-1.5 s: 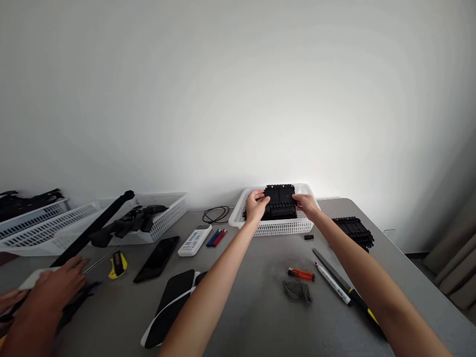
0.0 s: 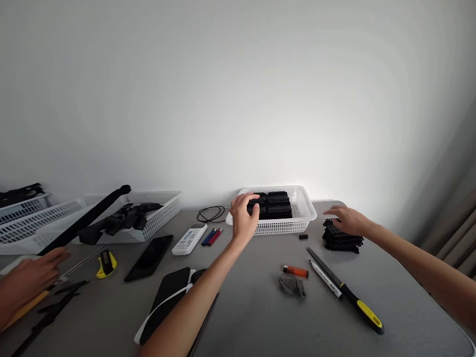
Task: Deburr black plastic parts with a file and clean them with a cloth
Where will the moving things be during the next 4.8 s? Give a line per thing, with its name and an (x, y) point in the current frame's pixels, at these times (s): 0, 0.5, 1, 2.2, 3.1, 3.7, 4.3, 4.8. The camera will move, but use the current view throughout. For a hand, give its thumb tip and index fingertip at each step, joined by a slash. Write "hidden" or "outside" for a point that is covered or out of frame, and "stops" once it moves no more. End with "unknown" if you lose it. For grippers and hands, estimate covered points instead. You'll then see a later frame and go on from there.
black plastic part: (341, 226) (338, 225) (301, 215) (272, 238) (268, 238) (271, 238) (278, 243) (285, 245)
orange lighter: (295, 271) (295, 271) (295, 271) (295, 271) (292, 269) (280, 253) (277, 265) (279, 270)
left hand: (255, 205)/(260, 199) (254, 247)/(260, 242) (265, 233)/(271, 223) (257, 245)/(257, 240) (258, 245)/(256, 240) (259, 247)/(258, 239) (264, 251)/(264, 240) (271, 254)/(272, 243)
right hand: (333, 218)/(322, 215) (346, 235)/(335, 232) (301, 237)/(289, 230) (287, 244)/(287, 238) (294, 275)/(297, 271) (279, 252)/(276, 259) (276, 249)/(277, 265) (277, 256)/(279, 266)

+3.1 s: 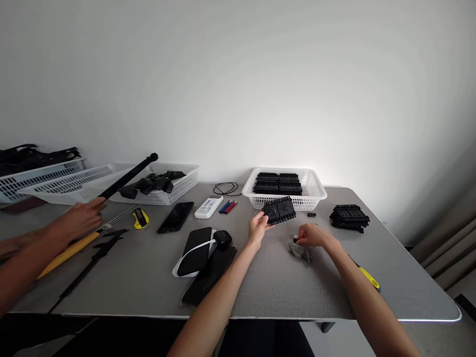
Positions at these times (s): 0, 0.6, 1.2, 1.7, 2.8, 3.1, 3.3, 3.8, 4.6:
black plastic part: (279, 210) (282, 210) (288, 214) (295, 216) (296, 217) (292, 216) (290, 216) (292, 215) (284, 209)
orange lighter: (299, 238) (291, 219) (289, 230) (290, 233) (293, 229) (300, 224) (304, 222) (302, 223) (305, 216)
left hand: (270, 214)/(268, 211) (272, 215)/(270, 210) (276, 219)/(275, 212) (282, 221)/(282, 214) (284, 222)/(284, 216) (280, 221)/(279, 214) (279, 220)/(278, 214) (281, 221)/(279, 214) (275, 219)/(272, 211)
right hand: (300, 244)/(304, 241) (290, 219)/(287, 226) (288, 217)/(287, 231) (289, 223)/(289, 232) (293, 221)/(293, 227) (300, 218)/(301, 223) (306, 215)/(306, 220) (301, 216)/(302, 222) (294, 214)/(300, 218)

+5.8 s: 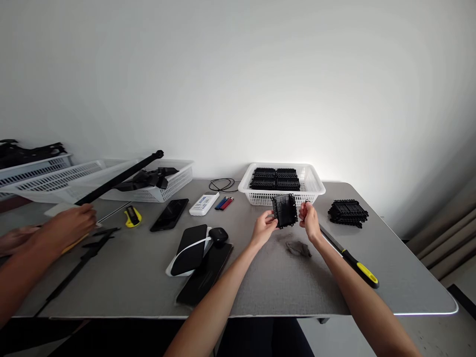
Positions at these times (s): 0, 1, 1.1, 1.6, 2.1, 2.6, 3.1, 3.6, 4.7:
black plastic part: (285, 210) (293, 214) (292, 214) (291, 213) (292, 214) (277, 204) (284, 208) (283, 210) (292, 213)
orange lighter: hidden (296, 220) (296, 220) (299, 218) (297, 219) (305, 211) (308, 211) hidden (288, 227)
left hand: (280, 220)/(277, 214) (284, 227)/(282, 222) (284, 227)/(282, 222) (283, 225)/(280, 221) (284, 226)/(282, 222) (274, 215)/(266, 211) (270, 210)/(270, 208) (274, 217)/(271, 213) (279, 221)/(279, 218)

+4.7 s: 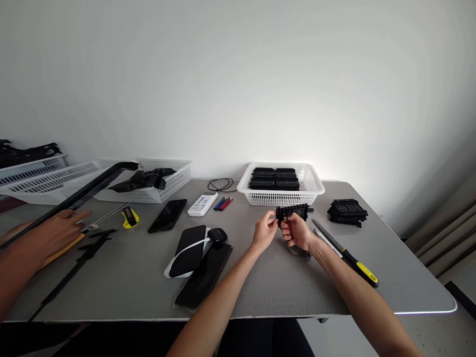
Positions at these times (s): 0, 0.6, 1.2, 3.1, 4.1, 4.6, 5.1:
black plastic part: (292, 213) (286, 212) (288, 213) (284, 211) (289, 212) (288, 212) (277, 207)
orange lighter: (288, 227) (304, 219) (293, 223) (301, 215) (297, 219) (295, 219) (294, 223)
left hand: (278, 221)/(278, 218) (276, 218)/(273, 216) (278, 220)/(276, 217) (278, 220)/(277, 215) (281, 222)/(282, 216) (281, 223)/(283, 217) (272, 215)/(270, 211)
right hand: (286, 220)/(287, 226) (303, 210)/(304, 216) (291, 216)/(292, 223) (300, 207)/(301, 216) (296, 213)/(296, 218) (295, 213)/(295, 218) (296, 207)/(302, 215)

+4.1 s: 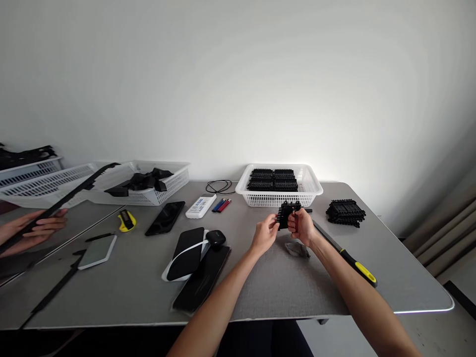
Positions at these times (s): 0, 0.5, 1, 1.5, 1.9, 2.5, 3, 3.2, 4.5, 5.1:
black plastic part: (287, 213) (287, 213) (276, 208) (275, 208) (278, 207) (281, 205) (290, 210) (290, 210) (281, 207) (274, 203)
orange lighter: (295, 220) (294, 220) (293, 224) (292, 228) (299, 214) (292, 223) (286, 231) (286, 231) (293, 224) (285, 233)
left hand: (279, 223)/(281, 217) (280, 224)/(282, 218) (271, 216)/(269, 212) (272, 215)/(271, 209) (262, 209)/(268, 208) (274, 217)/(270, 210) (280, 222)/(276, 214) (280, 223)/(277, 216) (273, 217)/(269, 212) (264, 214)/(261, 210)
right hand: (294, 214)/(295, 219) (294, 214)/(293, 219) (294, 207)/(300, 216) (286, 212)/(285, 224) (290, 209)/(296, 217) unknown

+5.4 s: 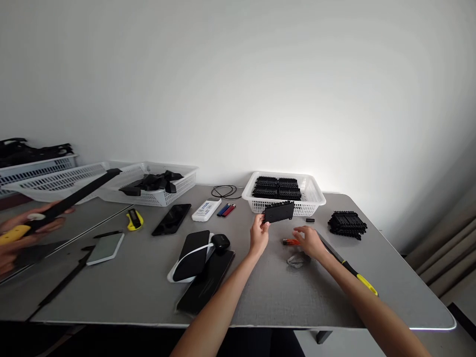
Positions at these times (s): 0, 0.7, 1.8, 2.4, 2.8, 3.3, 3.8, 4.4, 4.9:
black plastic part: (279, 211) (281, 216) (288, 228) (292, 229) (288, 228) stops
metal file with yellow and black handle: (345, 264) (344, 264) (314, 228) (315, 223) (319, 217) (305, 232) (314, 228) stops
left hand: (269, 221)/(266, 217) (272, 222)/(271, 219) (269, 233)/(274, 235) (279, 221)/(281, 219) (283, 226)/(278, 221) stops
right hand: (294, 233)/(293, 234) (340, 259)/(341, 263) (306, 225)/(306, 226) (306, 226)/(308, 225) (318, 219)/(312, 224) (303, 231)/(312, 237) (310, 226)/(320, 235) stops

